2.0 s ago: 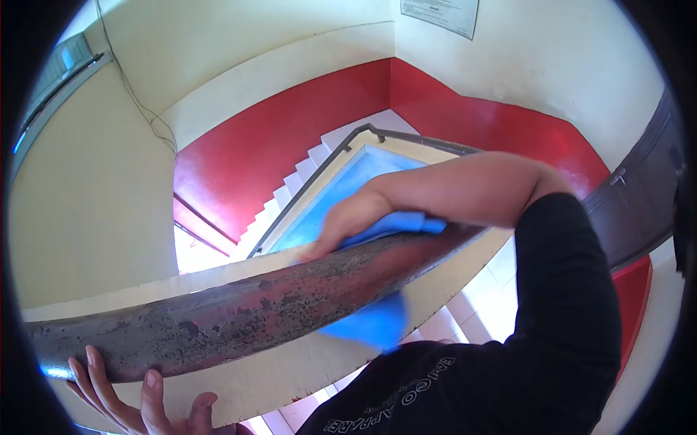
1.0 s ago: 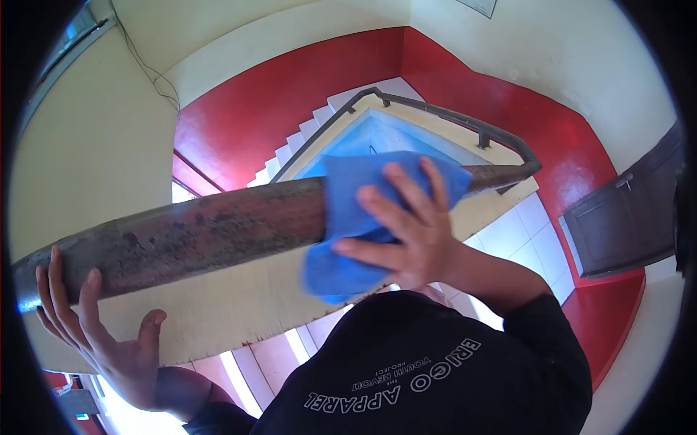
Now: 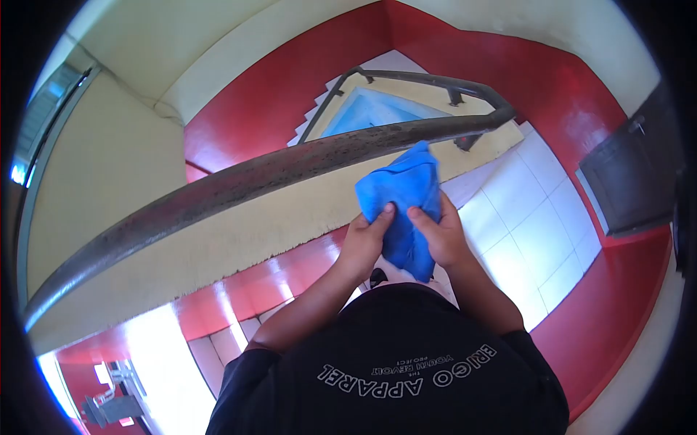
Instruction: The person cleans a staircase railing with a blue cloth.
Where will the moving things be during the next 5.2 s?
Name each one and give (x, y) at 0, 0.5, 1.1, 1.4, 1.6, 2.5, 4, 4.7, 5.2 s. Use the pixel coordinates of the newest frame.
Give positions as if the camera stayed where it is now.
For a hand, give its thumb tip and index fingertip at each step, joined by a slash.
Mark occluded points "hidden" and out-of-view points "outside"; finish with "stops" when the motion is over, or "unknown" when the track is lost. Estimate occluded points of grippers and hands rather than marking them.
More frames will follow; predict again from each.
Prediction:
blue cloth: (403, 201) (180, 249) (215, 226) (221, 223) (263, 211) (218, 220) (320, 197) (362, 208) (373, 134)
left hand: (386, 204)/(392, 202) (152, 272)/(155, 234) (206, 226)/(214, 191) (212, 223)/(225, 184) (251, 210)/(261, 181) (175, 237)/(180, 205) (302, 201)/(322, 180) (337, 196)/(332, 175) (155, 228)/(128, 195)
right hand: (414, 207)/(413, 184) (410, 204)/(406, 193) (307, 147)/(309, 129) (310, 140)/(315, 137) (310, 142)/(315, 138) (315, 139)/(320, 135) (372, 162)/(374, 147) (399, 225)/(378, 198) (352, 180)/(348, 165)

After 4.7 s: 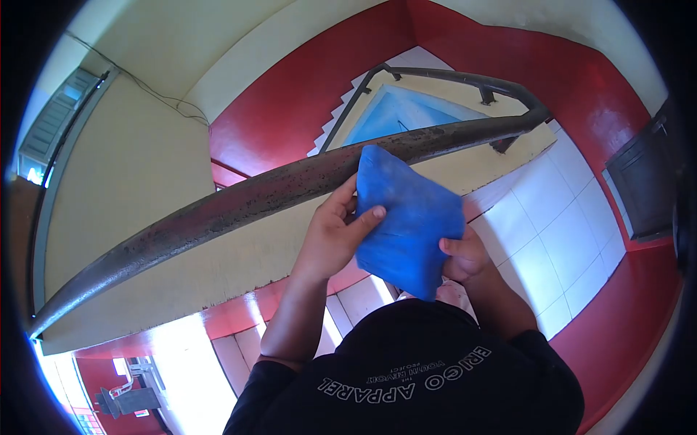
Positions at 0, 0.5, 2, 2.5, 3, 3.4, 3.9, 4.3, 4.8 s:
blue cloth: (407, 220) (418, 139) (495, 134) (479, 156) (469, 130) (478, 115) (489, 126) (512, 123) (511, 117)
left hand: (382, 209)/(376, 184) (180, 243)/(148, 206) (181, 229)/(159, 199) (176, 227)/(152, 200) (158, 221)/(147, 204) (157, 219)/(147, 202) (154, 220)/(146, 203) (151, 215)/(147, 200) (159, 211)/(148, 198)
right hand: (446, 239)/(422, 208) (396, 188)/(393, 173) (496, 137)/(500, 131) (498, 149)/(483, 137) (468, 155)/(473, 133) (463, 128)/(458, 121) (475, 157)/(480, 128) (505, 144)/(510, 121) (511, 124)/(514, 116)

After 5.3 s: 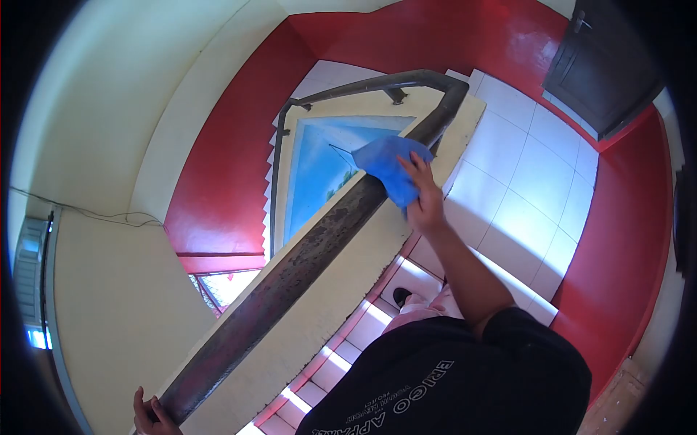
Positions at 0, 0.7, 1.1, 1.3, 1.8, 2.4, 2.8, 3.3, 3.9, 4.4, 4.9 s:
blue cloth: (392, 165) (429, 159) (418, 172) (420, 169) (431, 163) (432, 112) (376, 175) (431, 119) (461, 133) (471, 174) (424, 158)
right hand: (408, 182)/(402, 160) (439, 143)/(422, 138) (437, 137)/(406, 136) (437, 130)/(407, 131) (447, 140)/(426, 136) (424, 114)/(431, 110) (379, 193)/(378, 162) (426, 121)/(434, 116) (456, 120)/(440, 123) (479, 159)/(467, 155) (428, 156)/(428, 149)

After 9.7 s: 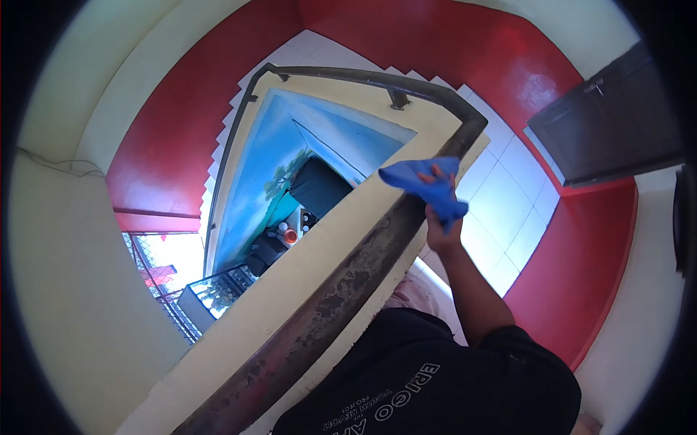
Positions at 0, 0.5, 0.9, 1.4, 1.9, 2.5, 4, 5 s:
blue cloth: hidden (459, 127) (466, 161) (456, 192) (381, 291) (301, 374) (228, 425) (435, 168)

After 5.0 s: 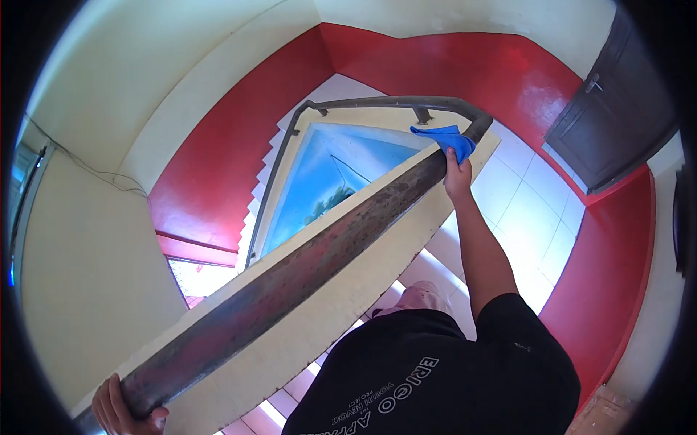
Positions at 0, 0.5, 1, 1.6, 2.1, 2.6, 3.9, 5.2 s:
blue cloth: (449, 141) (450, 135) (459, 142) (451, 159) (461, 149) (464, 157) (473, 119) (486, 136)
left hand: (163, 411)/(107, 378) (116, 392)/(94, 376) (255, 289)/(228, 272) (268, 304)/(220, 291) (341, 285)/(273, 267) (339, 272)/(280, 261) (341, 264)/(285, 255) (394, 167)/(367, 165)
right hand: (448, 147)/(447, 143) (451, 143)/(452, 136) (463, 153)/(461, 142) (456, 179)/(449, 154) (462, 161)/(460, 143) (456, 168)/(464, 147) (478, 124)/(477, 115) (499, 120)/(479, 115)

